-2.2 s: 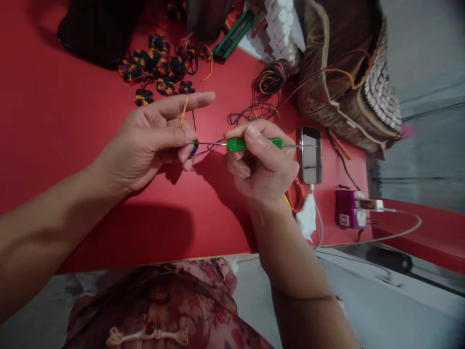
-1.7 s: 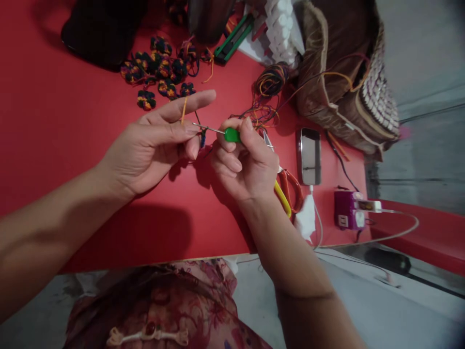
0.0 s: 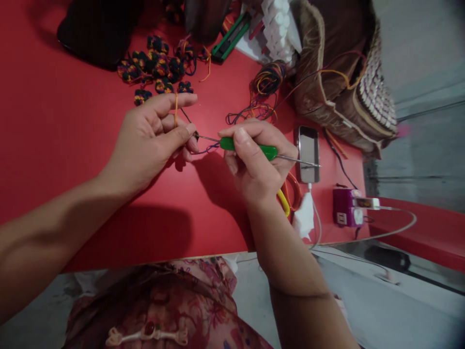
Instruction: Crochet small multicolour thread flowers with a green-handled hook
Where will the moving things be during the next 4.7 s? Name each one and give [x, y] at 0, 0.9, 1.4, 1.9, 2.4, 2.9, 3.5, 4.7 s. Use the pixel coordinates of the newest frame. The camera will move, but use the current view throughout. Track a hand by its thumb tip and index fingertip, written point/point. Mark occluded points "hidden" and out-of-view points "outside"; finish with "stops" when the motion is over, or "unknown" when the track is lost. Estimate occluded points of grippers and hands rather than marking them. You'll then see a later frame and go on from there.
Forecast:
green-handled crochet hook: [248, 148] [220, 160] [238, 156] [246, 140] [232, 133] [221, 149] [247, 142] [247, 145]
multicolour crochet piece with trailing thread: [195, 137] [196, 126] [197, 133] [197, 143] [201, 126] [203, 134] [190, 125] [200, 156]
left hand: [209, 126]/[197, 98] [205, 119]/[197, 99] [202, 126]/[205, 87] [205, 129]/[214, 97] [201, 120]/[208, 91] [208, 127]/[207, 90] [182, 116]/[200, 86] [207, 146]/[226, 130]
right hand: [231, 123]/[221, 140] [185, 146]/[188, 135] [225, 140]/[209, 137] [235, 114]/[230, 132] [232, 107]/[221, 117] [189, 139]/[198, 125] [235, 116]/[227, 122] [240, 108]/[229, 144]

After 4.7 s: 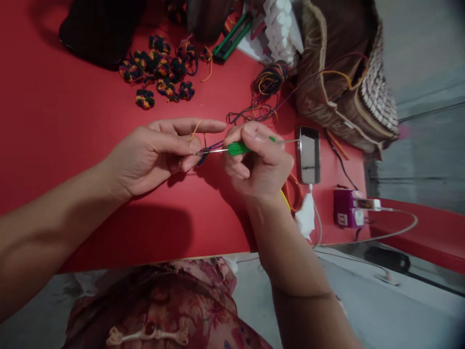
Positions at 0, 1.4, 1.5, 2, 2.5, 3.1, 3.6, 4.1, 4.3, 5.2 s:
green-handled crochet hook: [249, 146] [234, 165] [246, 159] [239, 147] [244, 150] [237, 154] [237, 137] [237, 147] [227, 154] [254, 147]
multicolour crochet piece with trailing thread: [202, 157] [199, 137] [198, 137] [206, 153] [205, 136] [198, 130] [212, 138] [207, 137] [203, 135] [184, 135]
left hand: [209, 147]/[227, 131] [211, 120]/[212, 94] [208, 124]/[212, 97] [209, 143]/[226, 120] [214, 125]/[217, 92] [195, 118]/[204, 99] [211, 131]/[216, 107] [213, 128]/[214, 96] [202, 128]/[203, 99] [177, 122]/[200, 107]
right hand: [242, 109]/[230, 145] [222, 147]/[202, 141] [233, 138]/[214, 140] [230, 120]/[221, 135] [236, 133]/[215, 127] [231, 140]/[207, 125] [237, 126]/[201, 118] [227, 132]/[211, 126] [218, 145]/[203, 132] [242, 121]/[228, 131]

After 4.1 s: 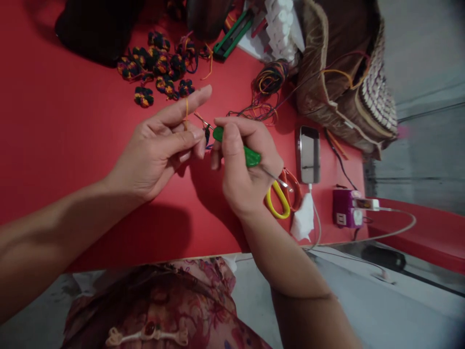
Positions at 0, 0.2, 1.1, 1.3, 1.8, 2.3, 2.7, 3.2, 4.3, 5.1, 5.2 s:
green-handled crochet hook: [237, 146] [228, 153] [254, 147] [255, 145] [237, 140] [251, 145] [261, 145] [220, 163] [240, 148] [240, 147] [243, 142]
multicolour crochet piece with trailing thread: [206, 136] [203, 133] [183, 133] [184, 136] [200, 146] [200, 154] [201, 147] [196, 132] [203, 156] [201, 135] [198, 133]
left hand: [213, 126]/[214, 93] [201, 126]/[203, 97] [176, 120]/[200, 105] [176, 117]/[192, 103] [199, 137]/[217, 117] [202, 140]/[221, 125] [205, 137]/[216, 116] [196, 125]/[206, 108] [205, 143]/[226, 125] [198, 124]/[206, 97] [194, 121]/[206, 97]
right hand: [228, 131]/[211, 124] [218, 144]/[203, 131] [243, 120]/[229, 130] [254, 108]/[232, 132] [240, 98]/[217, 126] [244, 112]/[231, 138] [247, 115]/[234, 136] [191, 148]/[185, 143] [234, 114]/[223, 141] [230, 125]/[214, 127] [236, 115]/[221, 124]

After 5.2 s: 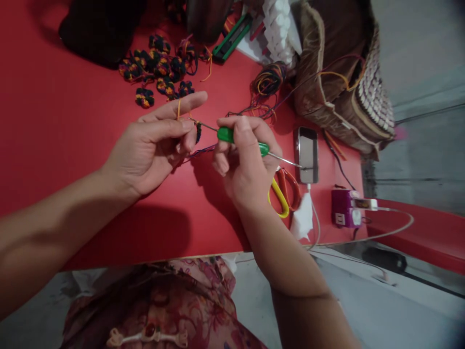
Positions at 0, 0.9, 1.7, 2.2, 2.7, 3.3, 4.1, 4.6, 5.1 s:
green-handled crochet hook: [242, 142] [233, 141] [226, 155] [237, 153] [249, 150] [248, 143] [238, 137] [239, 123] [233, 120]
multicolour crochet piece with trailing thread: [198, 133] [213, 145] [203, 135] [191, 131] [181, 137] [189, 144] [203, 140] [203, 140] [199, 140]
left hand: [194, 121]/[205, 98] [210, 139]/[222, 116] [198, 129]/[204, 98] [183, 120]/[207, 102] [177, 118]/[198, 105] [182, 130]/[206, 122] [208, 128]/[212, 135] [212, 122]/[199, 142] [207, 124]/[198, 135]
right hand: [235, 115]/[221, 124] [227, 113]/[215, 127] [204, 137]/[203, 128] [229, 131]/[212, 127] [243, 123]/[225, 135] [236, 112]/[228, 131] [228, 102]/[219, 123] [210, 124]/[212, 131] [195, 141]/[203, 145]

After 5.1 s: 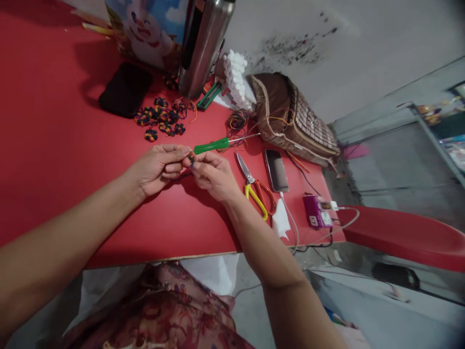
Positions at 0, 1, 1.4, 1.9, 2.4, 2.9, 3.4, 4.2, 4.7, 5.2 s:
green-handled crochet hook: [212, 146] [212, 154] stops
left hand: [196, 149]/[190, 157] [195, 153]/[188, 159] [197, 152]/[187, 159] [199, 161]/[189, 150] [195, 154]/[187, 146] [185, 150]/[189, 147] [195, 160]/[192, 152] [198, 157]/[186, 158] [193, 158]/[185, 156] [196, 159]/[185, 156]
right hand: [188, 160]/[194, 164] [180, 157]/[193, 167] [186, 159]/[191, 163] [203, 146]/[198, 149] [207, 142]/[201, 146] [210, 144]/[205, 145] [208, 145]/[204, 148] [203, 143]/[199, 147] [205, 141]/[201, 146] [205, 144]/[203, 149]

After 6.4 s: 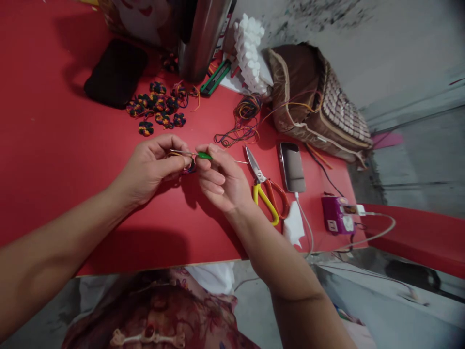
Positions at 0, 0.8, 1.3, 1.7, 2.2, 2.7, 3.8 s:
green-handled crochet hook: [211, 158] [213, 157] [215, 160] [218, 158] [224, 156] [239, 147] [213, 147]
multicolour crochet piece with trailing thread: [190, 166] [190, 165] [190, 165] [187, 165] [182, 157] [176, 151] [189, 161]
left hand: [195, 161]/[185, 157] [203, 164]/[187, 155] [200, 166]/[181, 157] [197, 166]/[179, 157] [191, 158]/[174, 151] [184, 146]/[168, 144] [193, 157]/[182, 148]
right hand: [202, 143]/[198, 148] [204, 145]/[198, 146] [205, 147]/[198, 146] [209, 144]/[201, 144] [216, 137]/[208, 146] [221, 131]/[216, 133] [189, 155]/[193, 157]

